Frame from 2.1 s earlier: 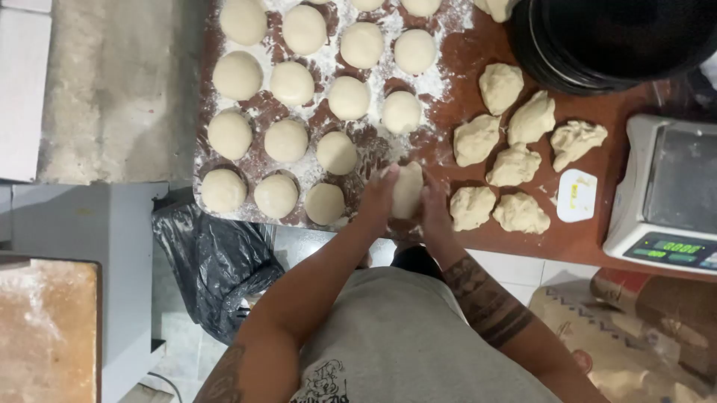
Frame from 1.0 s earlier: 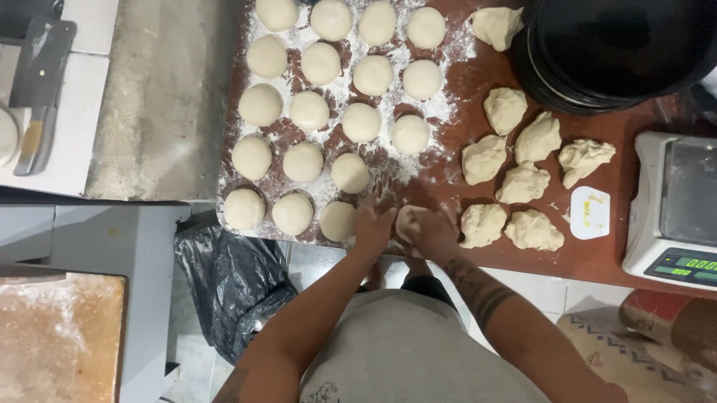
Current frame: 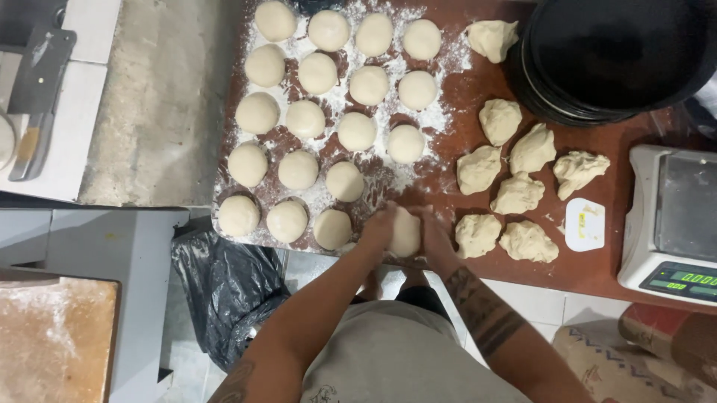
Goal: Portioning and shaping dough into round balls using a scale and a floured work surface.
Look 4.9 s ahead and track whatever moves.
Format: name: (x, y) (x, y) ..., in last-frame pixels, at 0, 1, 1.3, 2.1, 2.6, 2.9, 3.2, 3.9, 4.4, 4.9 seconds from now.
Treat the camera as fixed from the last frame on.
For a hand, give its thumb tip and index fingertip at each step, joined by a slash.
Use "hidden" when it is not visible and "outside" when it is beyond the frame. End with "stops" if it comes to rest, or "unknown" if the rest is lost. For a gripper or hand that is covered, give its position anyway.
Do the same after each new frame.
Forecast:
smooth round dough ball: (404, 232) (411, 226) (413, 221) (407, 213) (401, 215) (405, 221) (405, 223) (400, 226) (402, 241) (400, 238)
left hand: (394, 203)/(395, 214) (388, 193)/(398, 199) (398, 198)/(399, 207) (396, 185)/(408, 197) (393, 189)/(397, 208) (398, 188)/(399, 206) (390, 193)/(399, 209) (385, 201)/(400, 209) (390, 205)/(401, 204) (391, 199)/(398, 198)
right hand: (425, 205)/(405, 207) (406, 231)/(415, 217) (417, 200)/(419, 192) (410, 198)/(415, 186) (415, 192)/(400, 190) (403, 215)/(415, 221) (421, 189)/(407, 188) (399, 230)/(403, 203) (400, 246)/(407, 225) (397, 220)/(403, 221)

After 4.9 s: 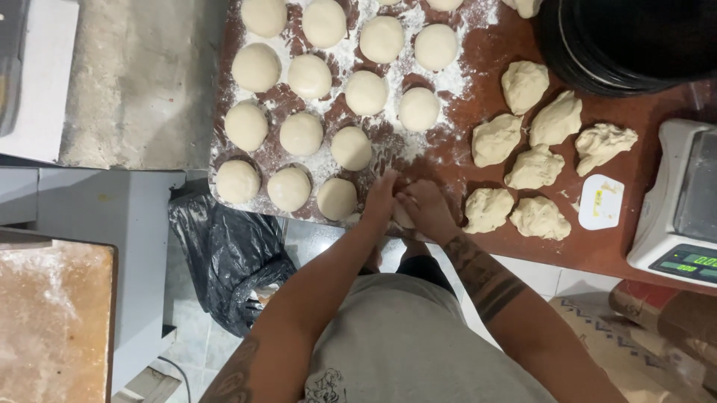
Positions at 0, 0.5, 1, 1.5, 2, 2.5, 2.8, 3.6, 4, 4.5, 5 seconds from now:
smooth round dough ball: (402, 212) (406, 203) (401, 197) (404, 199) (403, 196) (408, 200) (401, 195) (406, 207) (411, 209) stops
left hand: (395, 171)/(402, 170) (411, 165)/(414, 173) (404, 168)/(416, 174) (395, 156)/(414, 179) (394, 163)/(418, 176) (391, 161)/(415, 182) (398, 168)/(411, 186) (402, 171)/(408, 182) (404, 170)/(408, 170) (407, 171)/(415, 173) (394, 171)/(404, 168)
right hand: (400, 193)/(406, 194) (408, 195)/(410, 192) (409, 177)/(424, 194) (401, 188)/(408, 181) (397, 177)/(410, 186) (404, 185)/(417, 191) (400, 192)/(413, 195) (410, 197)/(424, 202) (422, 201)/(427, 201) (412, 199)/(425, 210) (409, 198)/(422, 204)

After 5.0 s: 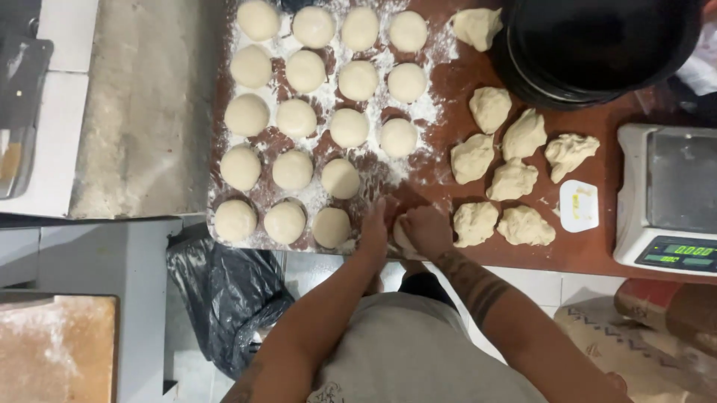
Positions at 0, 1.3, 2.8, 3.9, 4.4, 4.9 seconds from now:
smooth round dough ball: (404, 233) (403, 230) (391, 186) (380, 184) stops
rough dough portion: (477, 27) (477, 27) (477, 27) (467, 21) (473, 4) (400, 185)
left hand: (382, 197)/(392, 193) (391, 201)/(404, 198) (417, 213)/(410, 178) unknown
right hand: (400, 221)/(413, 225) (405, 223)/(417, 226) (436, 245)/(436, 240) (458, 49)/(462, 31) (470, 20)/(470, 18) (403, 198)/(379, 191)

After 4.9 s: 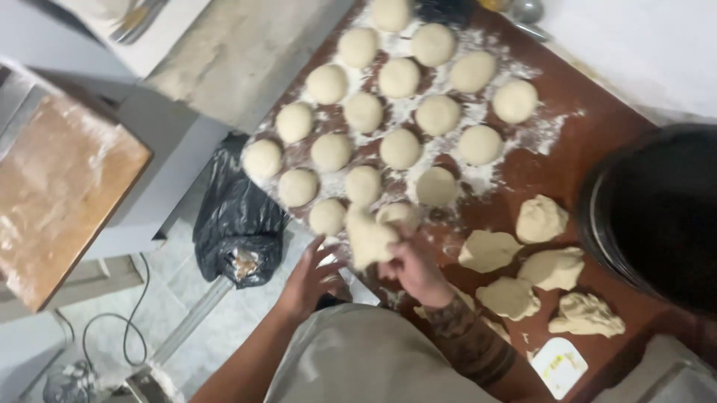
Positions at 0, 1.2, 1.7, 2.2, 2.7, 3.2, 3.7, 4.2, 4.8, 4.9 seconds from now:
rough dough portion: (370, 237) hidden hidden (159, 303) (202, 349) (233, 393) (243, 377) (222, 368) (191, 363) (187, 360)
white plastic flour jug: outside outside outside (453, 284) (487, 274) (521, 251) (508, 256) (474, 290) (413, 301) (405, 292)
right hand: (388, 245)/(377, 223) (48, 35)/(65, 3) (52, 1)/(59, 13) (426, 288)/(453, 303) (469, 287)/(492, 299) (495, 262)/(518, 264) (487, 274)/(518, 285) (454, 294)/(478, 297) (385, 295)/(415, 305) (374, 292)/(403, 308)

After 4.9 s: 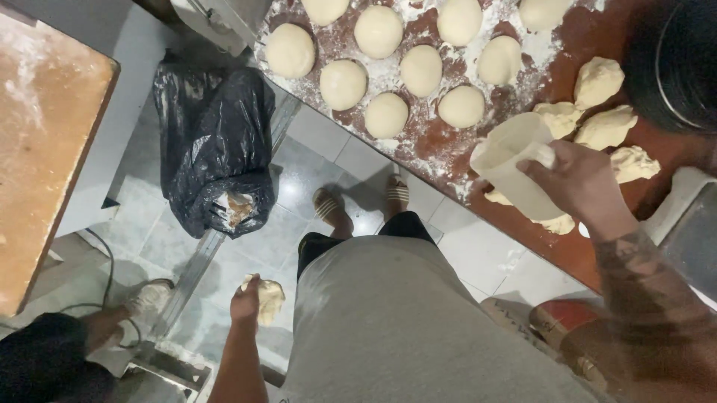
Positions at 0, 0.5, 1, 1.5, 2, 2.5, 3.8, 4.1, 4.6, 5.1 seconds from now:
rough dough portion: (266, 300) (255, 283) (286, 280) (318, 294) (325, 288) (326, 285) (280, 305) (267, 319) (269, 315) (267, 325)
white plastic flour jug: (521, 166) (510, 165) outside outside outside outside (601, 180) (588, 185) (534, 192) (505, 169)
left hand: (257, 276)/(256, 287) (248, 261)/(243, 274) (277, 255)/(270, 270) (307, 271)/(303, 285) (315, 265)/(311, 278) (319, 261)/(304, 274) (274, 283)/(265, 293) (258, 297)/(252, 308) (256, 295)/(257, 293) (253, 305)/(255, 313)
right hand: (519, 163)/(545, 175) (527, 160)/(540, 174) outside outside outside outside (601, 166)/(640, 172) (589, 178)/(616, 193) (535, 174)/(562, 190) (502, 164)/(517, 157)

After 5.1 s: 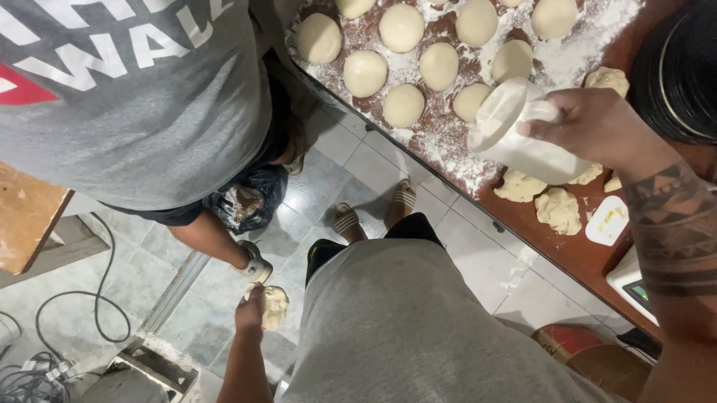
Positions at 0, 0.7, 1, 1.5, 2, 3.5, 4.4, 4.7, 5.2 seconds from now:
rough dough portion: (270, 306) (272, 300) (273, 300) (291, 281) (317, 269) (393, 187) (536, 192) (544, 188) (556, 179)
white plastic flour jug: (524, 132) (559, 155) (594, 177) outside outside outside outside hidden hidden
rough dough portion: (519, 186) (519, 186) (519, 186) (519, 186) (519, 186) (540, 187) (688, 212) stops
left hand: (259, 283)/(258, 294) (263, 276)/(257, 290) (265, 276)/(260, 289) (290, 256)/(287, 270) (322, 242)/(326, 258) (401, 162)/(384, 159) (549, 173)/(524, 153) (545, 174)/(520, 149) (589, 164)/(563, 156)
right hand: (521, 129)/(535, 127) (556, 144)/(586, 160) (592, 154)/(604, 159) (578, 218)/(596, 200) outside (540, 192)/(539, 180) (545, 201)/(544, 178) (534, 189)/(540, 172) (568, 162)/(553, 159)

